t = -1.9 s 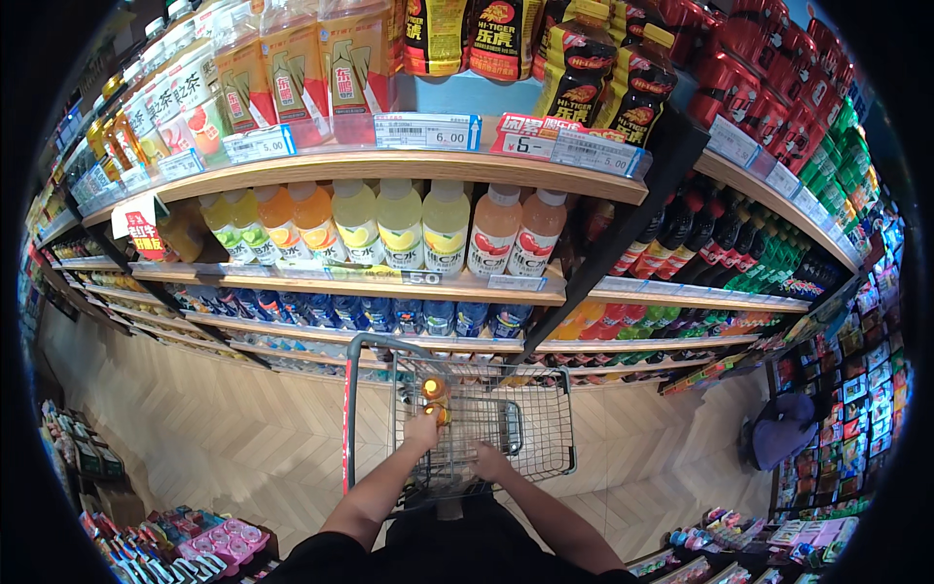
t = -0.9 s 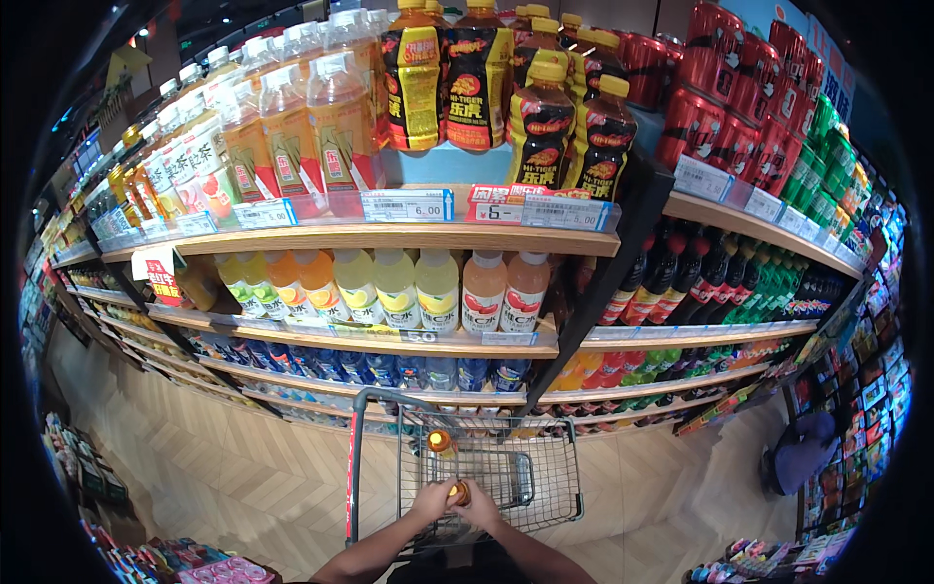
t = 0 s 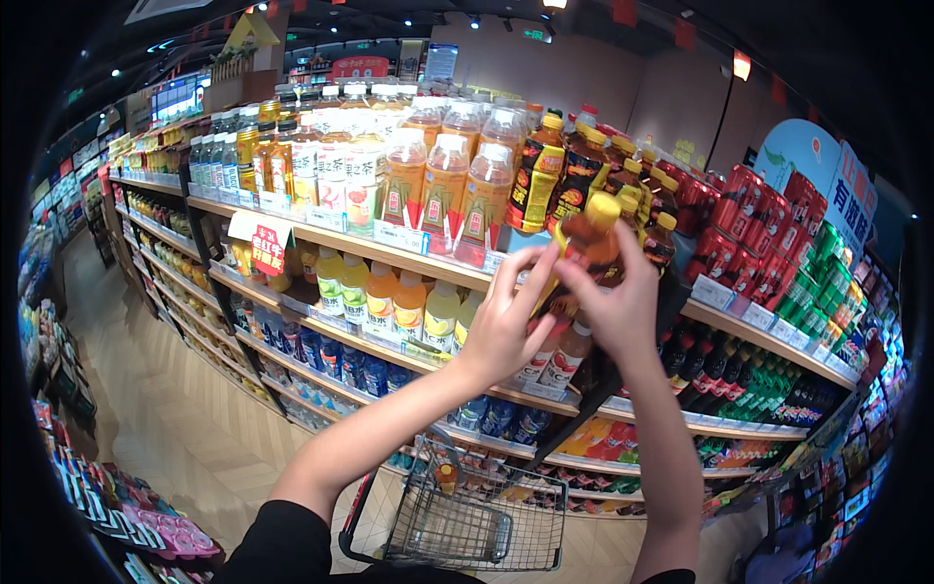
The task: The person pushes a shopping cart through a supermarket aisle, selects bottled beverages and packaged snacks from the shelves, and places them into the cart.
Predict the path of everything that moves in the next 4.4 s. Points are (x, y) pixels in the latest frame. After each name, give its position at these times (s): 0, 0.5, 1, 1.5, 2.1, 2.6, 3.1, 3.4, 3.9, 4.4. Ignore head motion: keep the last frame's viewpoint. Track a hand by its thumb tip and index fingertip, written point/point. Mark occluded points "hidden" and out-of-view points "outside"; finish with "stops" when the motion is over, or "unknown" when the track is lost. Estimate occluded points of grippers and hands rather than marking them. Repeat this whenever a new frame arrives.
Hi-Tiger drink bottle with yellow cap: (575, 255) (563, 182) (536, 203) (533, 205) stops
Hi-Tiger drink bottle with yellow cap: (447, 477) (447, 477) (447, 477) (447, 477) (447, 477) (441, 478) (449, 484) (462, 502) (519, 451) (622, 200)
left hand: (546, 317)/(549, 247) (543, 216)/(542, 147) (520, 235)/(516, 176) (515, 239)/(510, 185) (465, 413)/(462, 404) (443, 492)/(447, 476) (448, 490)/(449, 479) (459, 503)/(461, 492) (513, 454)/(525, 422) (566, 297)/(597, 255)
right hand: (555, 266)/(589, 225) (544, 161)/(576, 147) (516, 192)/(559, 172) (510, 199)/(557, 178) (533, 369)/(545, 339) (463, 552)/(463, 539) (473, 562)/(476, 547) (464, 526)/(486, 499) (504, 461)/(531, 428) (603, 204)/(640, 170)

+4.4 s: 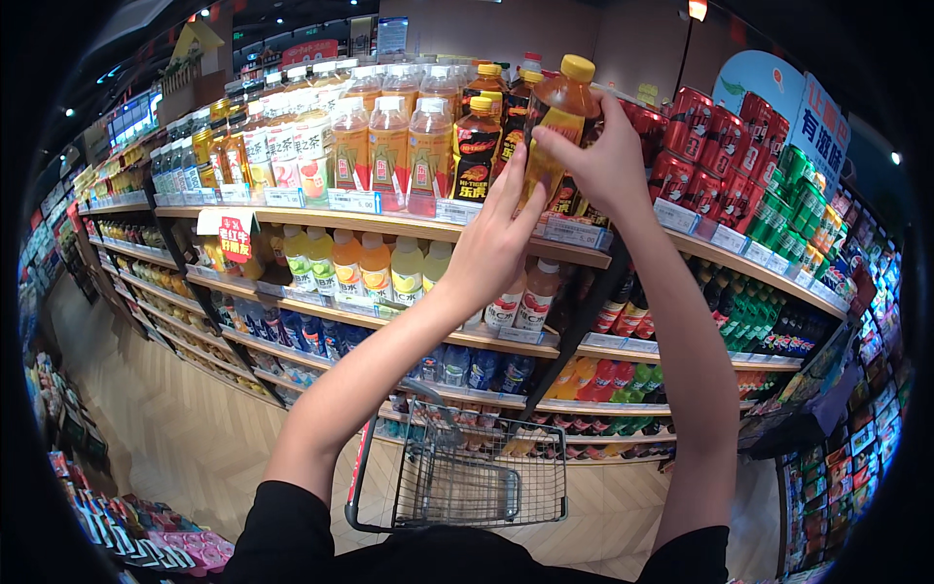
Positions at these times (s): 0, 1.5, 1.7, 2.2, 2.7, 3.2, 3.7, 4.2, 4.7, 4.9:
grey shopping cart with red handle: (470, 470) (470, 470) (470, 470) (470, 470) (475, 464) (477, 483) (494, 512) (509, 534) (498, 553) (488, 566)
Hi-Tiger drink bottle with yellow cap: (558, 128) (523, 158) (524, 161) (524, 161) (524, 161) (524, 161) (524, 161) hidden hidden hidden
left hand: (518, 232)/(540, 186) (521, 236)/(513, 187) (512, 263)/(514, 212) (374, 464)/(377, 443) (373, 478)/(375, 448) (361, 489)/(387, 476) (385, 448)/(390, 442) (412, 458)/(417, 449) (423, 479)/(430, 470) (414, 491)/(421, 485)
right hand: (538, 135)/(575, 100) (511, 163)/(548, 128) (523, 157)/(562, 120) (503, 446)/(504, 434) (391, 513)/(392, 504) (365, 503)/(367, 519) (368, 527)/(378, 531) (384, 538)/(391, 545) (374, 550)/(378, 555) (362, 557)/(366, 564)

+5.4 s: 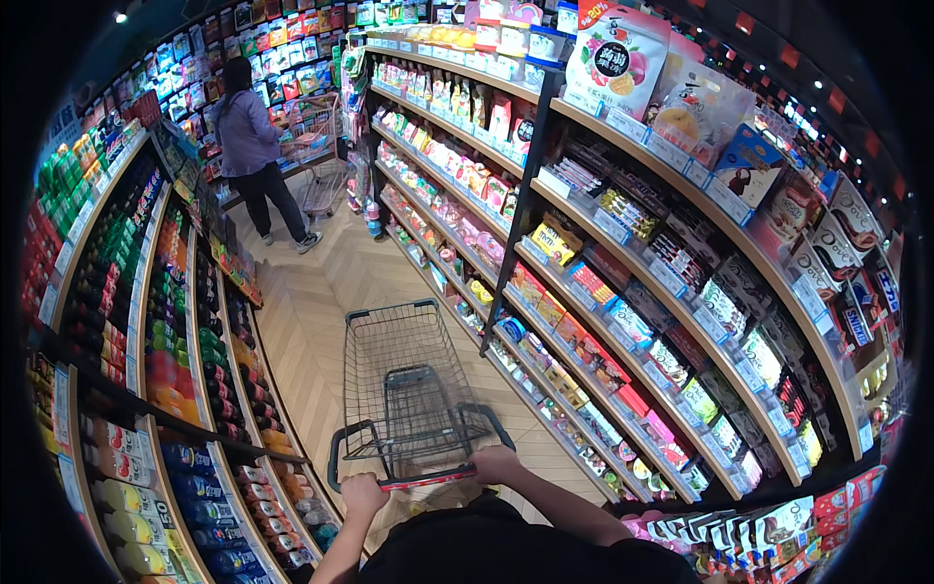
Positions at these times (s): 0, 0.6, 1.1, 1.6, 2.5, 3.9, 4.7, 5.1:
grey shopping cart with red handle: (409, 387) (462, 368) (465, 347) (435, 325) (435, 285) (400, 256) (405, 232) (396, 228)
left hand: (384, 486)/(372, 486) (452, 474)/(433, 474) (470, 456)/(459, 449) (475, 429)/(469, 422) (456, 380)/(435, 384) (438, 322)/(417, 335) (430, 326)/(434, 318) (430, 329)/(443, 319)
right hand: (479, 475)/(480, 468) (530, 443)/(531, 437) (546, 414)/(543, 408) (551, 386)/(548, 381) (512, 340)/(518, 337) (473, 297)/(479, 288) (476, 274)/(480, 276) (484, 280)/(495, 267)

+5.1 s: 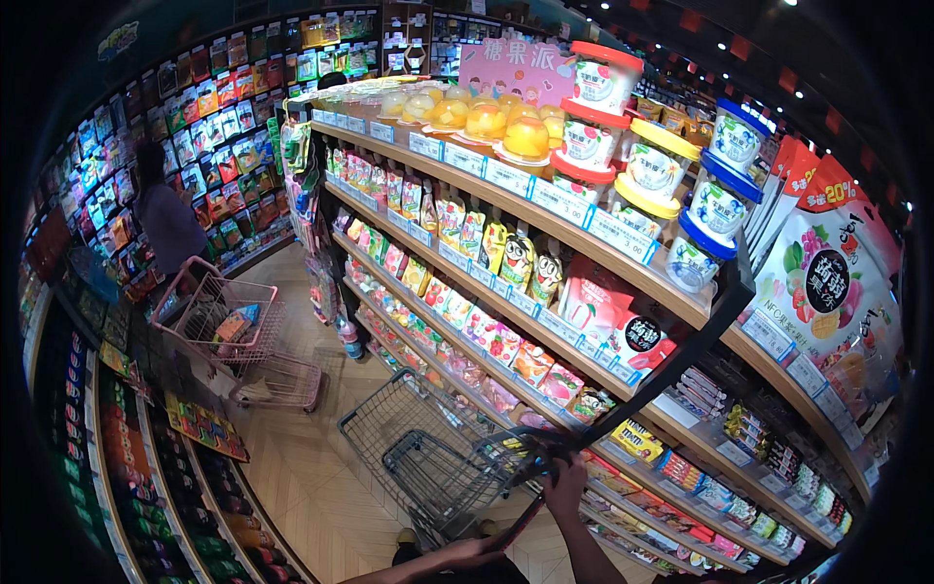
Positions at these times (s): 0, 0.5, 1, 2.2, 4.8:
grey shopping cart with red handle: (430, 456) (435, 462) (434, 465) (395, 436) (394, 425)
pink peach jelly pouch: (594, 304) (594, 304) (594, 304) (594, 304) (450, 430)
left hand: (503, 556)/(507, 530) (438, 550)/(448, 533) (435, 551)/(439, 544) (427, 526)/(415, 519) (430, 442)/(423, 445)
right hand: (548, 478)/(560, 462) (543, 502)/(560, 497) (536, 505)/(551, 498) (445, 477)/(473, 474) (474, 432)/(477, 426)

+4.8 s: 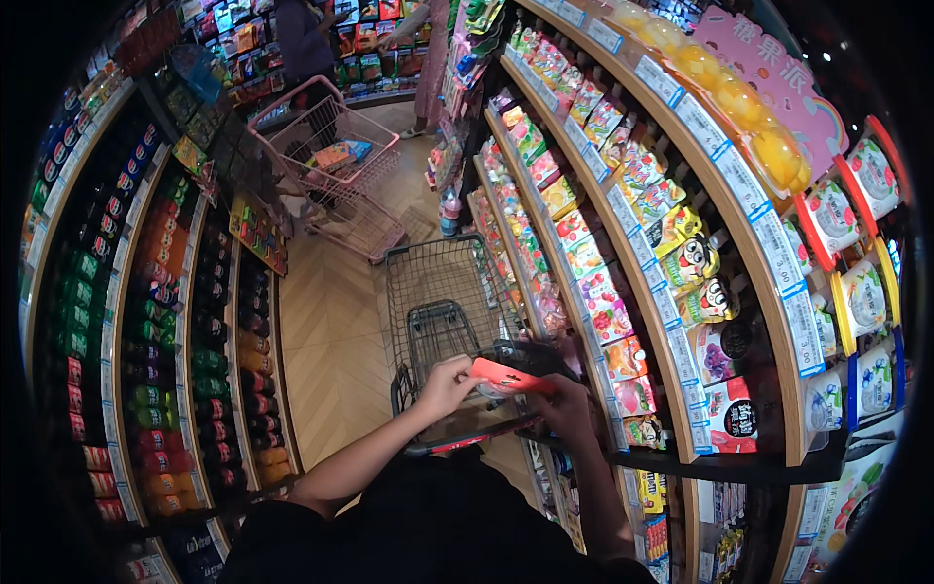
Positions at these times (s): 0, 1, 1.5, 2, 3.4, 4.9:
pink peach jelly pouch: (511, 380) (436, 376) (431, 383) (427, 379) hidden (431, 375)
red and white jelly pouch: (733, 416) (733, 416) (733, 416) (733, 416) (732, 410) (468, 374)
left hand: (484, 378)/(474, 376) (416, 377)/(415, 377) (415, 388)/(414, 388) (414, 394)/(418, 374) (729, 391)/(730, 381) (441, 395)/(444, 389)
right hand: (533, 394)/(538, 389) (452, 372)/(452, 371) (446, 387)/(446, 387) (542, 382)/(550, 368) (682, 439)/(733, 440) (492, 367)/(492, 365)

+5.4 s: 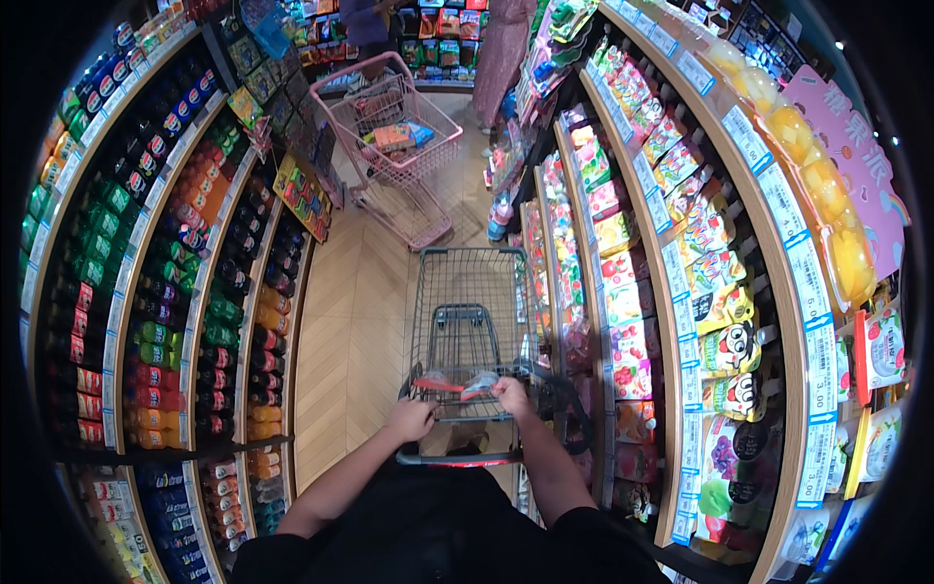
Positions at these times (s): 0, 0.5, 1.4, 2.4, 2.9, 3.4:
purple grape jelly pouch: (733, 450) (733, 450) (725, 450) (725, 496) (567, 356) (465, 356)
left hand: (432, 418)/(434, 414) (431, 415)/(432, 411) (694, 455)/(732, 424) (702, 496)/(738, 456) (539, 344)/(535, 340) (446, 346)/(442, 346)
right hand: (492, 389)/(493, 391) (483, 403)/(481, 398) (736, 454)/(739, 462) (707, 534)/(705, 534) (592, 367)/(596, 367) (485, 357)/(485, 355)

